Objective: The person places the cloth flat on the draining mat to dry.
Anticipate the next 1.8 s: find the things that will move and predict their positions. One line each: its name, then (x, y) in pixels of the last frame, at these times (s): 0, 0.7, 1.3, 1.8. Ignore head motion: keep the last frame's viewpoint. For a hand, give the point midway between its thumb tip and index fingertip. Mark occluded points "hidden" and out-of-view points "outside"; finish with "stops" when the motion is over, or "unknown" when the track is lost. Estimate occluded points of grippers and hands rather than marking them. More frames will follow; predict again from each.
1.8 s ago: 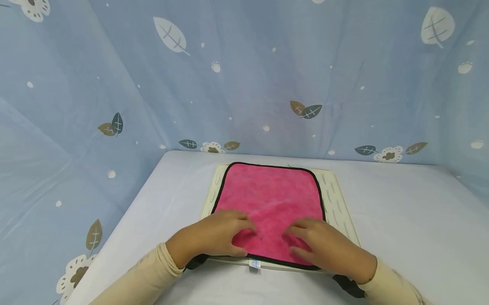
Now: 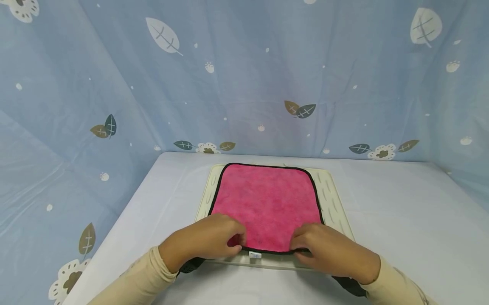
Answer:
left hand: (238, 251) (239, 253) (239, 261) (240, 265)
right hand: (293, 260) (290, 259) (294, 268) (292, 273)

